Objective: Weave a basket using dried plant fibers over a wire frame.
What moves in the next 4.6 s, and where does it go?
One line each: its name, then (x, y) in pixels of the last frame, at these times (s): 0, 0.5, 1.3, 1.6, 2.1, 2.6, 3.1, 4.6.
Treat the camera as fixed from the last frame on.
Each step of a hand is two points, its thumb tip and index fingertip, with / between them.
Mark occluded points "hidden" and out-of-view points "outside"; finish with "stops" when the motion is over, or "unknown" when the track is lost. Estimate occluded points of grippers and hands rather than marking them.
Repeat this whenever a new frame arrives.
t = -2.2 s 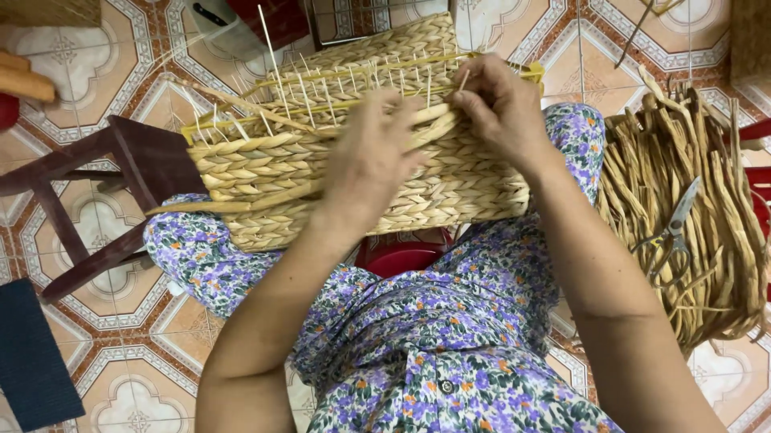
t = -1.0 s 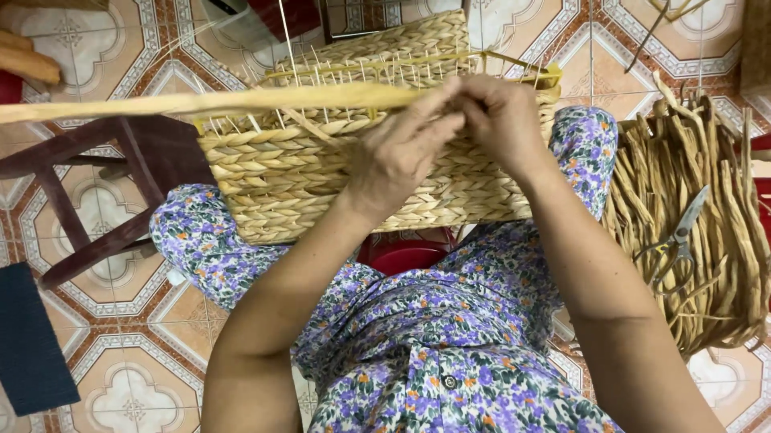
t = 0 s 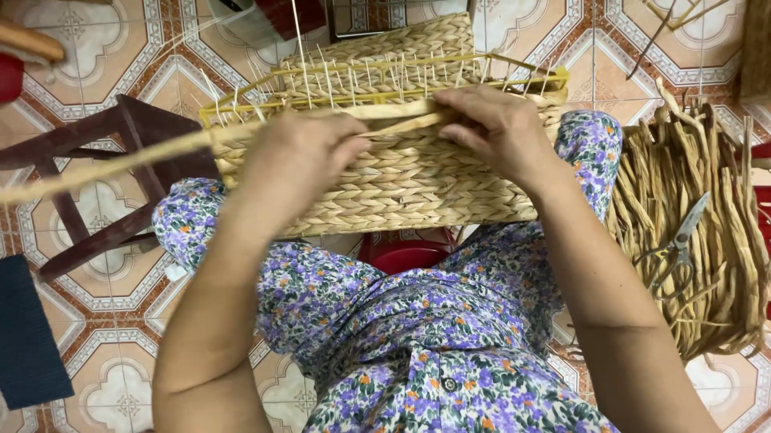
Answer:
wide pale dried fiber strand: (211, 138) (262, 146) (286, 201) (283, 197) (286, 185) (240, 152) (413, 31) (257, 167)
short tan dried fiber strand: (398, 126) (391, 50) (285, 68) (289, 92) (299, 104) (267, 66) hidden hidden
left hand: (370, 144)/(364, 140) (442, 129)/(421, 119) (392, 121)/(387, 110) (400, 157)/(408, 110) (390, 115)/(384, 118) (368, 99)/(364, 90) (408, 95)/(411, 93) (376, 131)/(372, 119)
right hand: (440, 130)/(436, 98) (445, 98)/(454, 87) (440, 102)/(439, 99) (451, 84)/(457, 65) (421, 110)/(424, 107) (415, 123)/(430, 112) (437, 91)/(436, 81) (398, 129)/(392, 100)

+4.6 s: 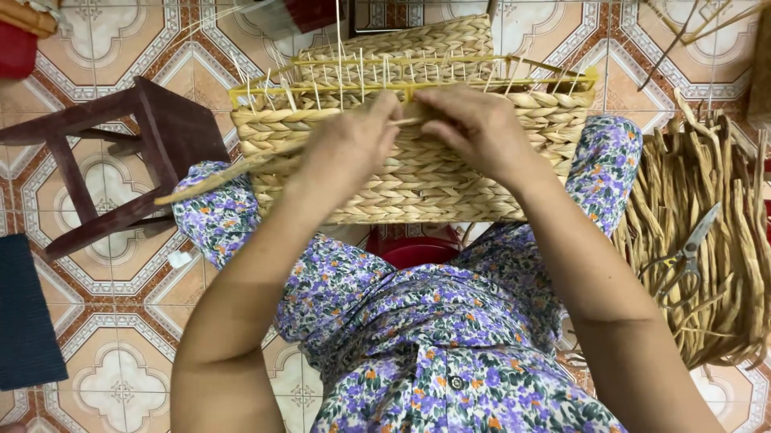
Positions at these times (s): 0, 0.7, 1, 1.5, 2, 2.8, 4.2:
wide pale dried fiber strand: (279, 154) (351, 252) (360, 208) (414, 142) stops
short tan dried fiber strand: hidden (365, 46) (415, 41) (365, 76) (428, 98) hidden (324, 126)
left hand: (396, 127)/(393, 115) (411, 152)/(398, 148) (422, 99)/(410, 67) (424, 113)/(420, 107) (424, 117)/(418, 106) (403, 116)/(396, 106) (252, 145)/(252, 151)
right hand: (420, 126)/(417, 97) (419, 125)/(423, 98) (411, 146)/(430, 103) (428, 27)/(418, 39) (434, 98)/(420, 99) (429, 83)/(422, 85) unknown

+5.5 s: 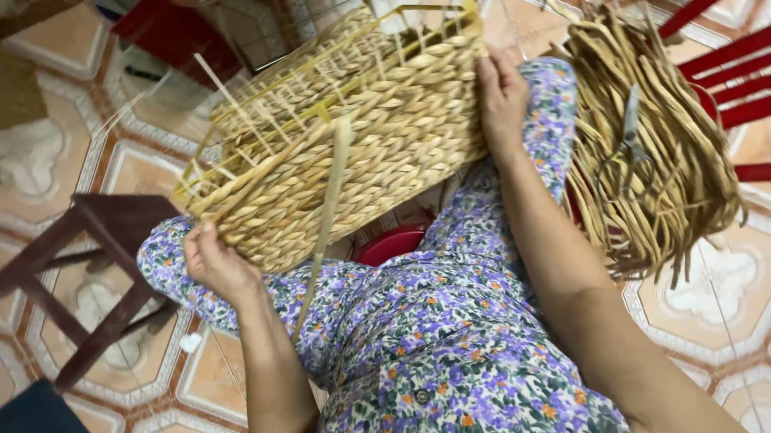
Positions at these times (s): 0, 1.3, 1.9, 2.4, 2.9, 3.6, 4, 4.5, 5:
woven basket on wire frame: (343, 138) (343, 137) (353, 135) (353, 135) (353, 135) (355, 132) (361, 128) stops
long thin dried fiber strand: hidden (680, 127) (512, 160) (333, 271) outside (231, 229) (232, 226) (250, 234) (252, 233)
left hand: (208, 228)/(208, 230) (197, 241)/(183, 237) (351, 218)/(341, 187) (206, 267)/(233, 252) outside/(13, 422) (324, 121)/(313, 122) (327, 108)/(318, 116) (327, 112)/(324, 110) (328, 111)/(326, 110)
right hand: (483, 64)/(480, 49) (681, 122)/(691, 116) (540, 166)/(537, 155) (371, 266)/(358, 258) (382, 124)/(374, 117) (335, 99)/(338, 92) (338, 100)/(340, 93) stops

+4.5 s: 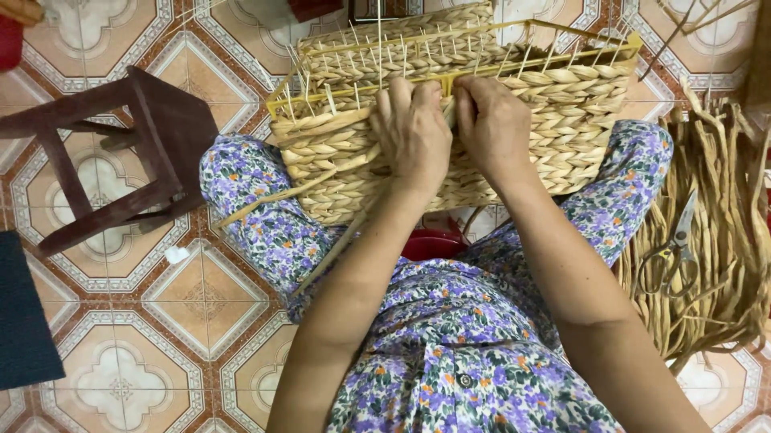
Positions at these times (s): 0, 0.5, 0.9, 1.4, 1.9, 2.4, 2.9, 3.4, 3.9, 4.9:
wide pale dried fiber strand: (361, 219) (361, 219) (361, 219) (361, 219) (361, 219) (361, 219) (444, 129) (239, 88) (329, 41) (259, 167)
short tan dried fiber strand: (343, 120) (346, 118) (349, 117) (344, 118) (334, 117) (331, 114) (345, 118) (343, 122) (342, 127) (374, 67)
long thin dried fiber strand: (319, 180) (322, 181) (324, 179) (319, 175) (318, 172) (318, 170) (317, 169) (247, 210) (301, 216) (253, 184)
left hand: (437, 93)/(434, 90) (438, 93)/(435, 91) (441, 92)/(438, 87) (433, 99)/(427, 85) (433, 106)/(418, 93) (429, 97)/(417, 92) (430, 148)/(427, 96) (401, 108)/(383, 87) (434, 114)/(437, 106) (375, 127)/(373, 111)
right hand: (462, 89)/(462, 81) (461, 88)/(464, 78) (461, 87)/(467, 83) (462, 86)/(469, 84) (466, 88)/(470, 81) (464, 89)/(467, 82) (471, 91)/(470, 86) (434, 92)/(442, 83) (444, 84)/(443, 83) (407, 121)/(408, 103)

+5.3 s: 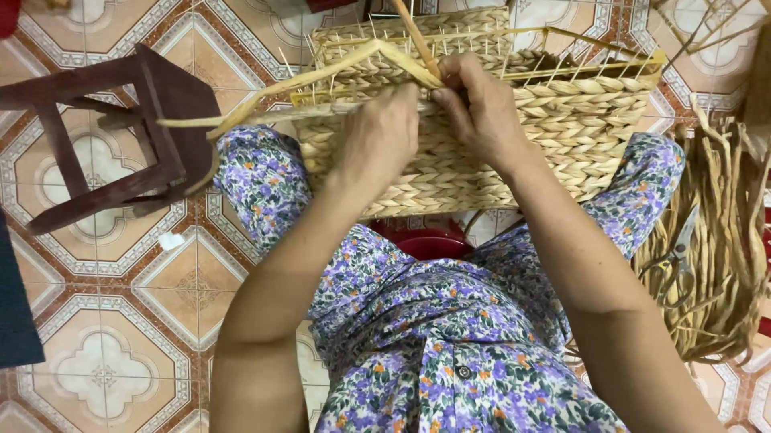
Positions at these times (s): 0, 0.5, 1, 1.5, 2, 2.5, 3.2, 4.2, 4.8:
wide pale dried fiber strand: (295, 114) (280, 178) (293, 181) (252, 143) (409, 109) (304, 84) (278, 70) (271, 174) (387, 120)
short tan dried fiber strand: (416, 36) (369, 52) (360, 66) (353, 79) (345, 93) hidden hidden hidden (388, 44)
long thin dried fiber strand: (301, 79) (319, 145) (278, 181) (210, 161) (286, 134) (227, 157) (271, 174) (242, 184) (293, 85)
left hand: (422, 103)/(413, 98) (422, 124)/(422, 105) (388, 143)/(385, 100) (362, 116)/(367, 99) (397, 107)/(395, 108) (371, 86)/(356, 80) (420, 137)/(414, 130) (358, 129)/(357, 110) (379, 96)/(371, 95)
right hand: (436, 90)/(446, 75) (428, 94)/(426, 86) (423, 93)/(430, 90) (406, 110)/(404, 92) (416, 93)/(410, 94) (416, 91)/(423, 81) (417, 76)/(414, 77) (401, 109)/(399, 87) (400, 94)/(401, 80)

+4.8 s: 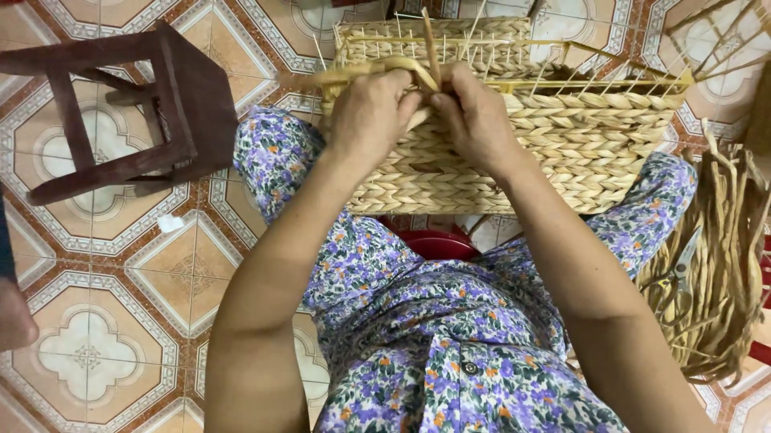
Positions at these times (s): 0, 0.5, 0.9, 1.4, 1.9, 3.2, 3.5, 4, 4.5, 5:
wide pale dried fiber strand: (416, 120) (405, 128) (402, 135) (403, 129) (362, 94) (289, 123) (277, 143) (231, 110) (257, 71) (280, 164)
short tan dried fiber strand: (430, 46) (381, 76) hidden hidden hidden hidden hidden hidden hidden hidden
long thin dried fiber strand: (331, 75) (244, 129) (278, 176) (252, 156) (357, 118) (267, 196) (266, 171) (207, 120) (253, 88) (253, 35)
left hand: (411, 96)/(403, 94) (400, 117)/(394, 78) (394, 121)/(378, 96) (393, 136)/(381, 91) (361, 100)/(350, 84) (388, 140)/(366, 112) (362, 120)/(353, 103) (372, 106)/(347, 96) (377, 103)/(367, 87) (370, 85)/(367, 81)
right hand: (435, 96)/(438, 82) (421, 103)/(412, 90) (419, 101)/(424, 97) (419, 90)/(428, 81) (396, 102)/(399, 90) (398, 88)/(401, 78) (395, 105)/(389, 88) (379, 93)/(384, 83) (385, 88)/(389, 79) (392, 85)/(394, 75)

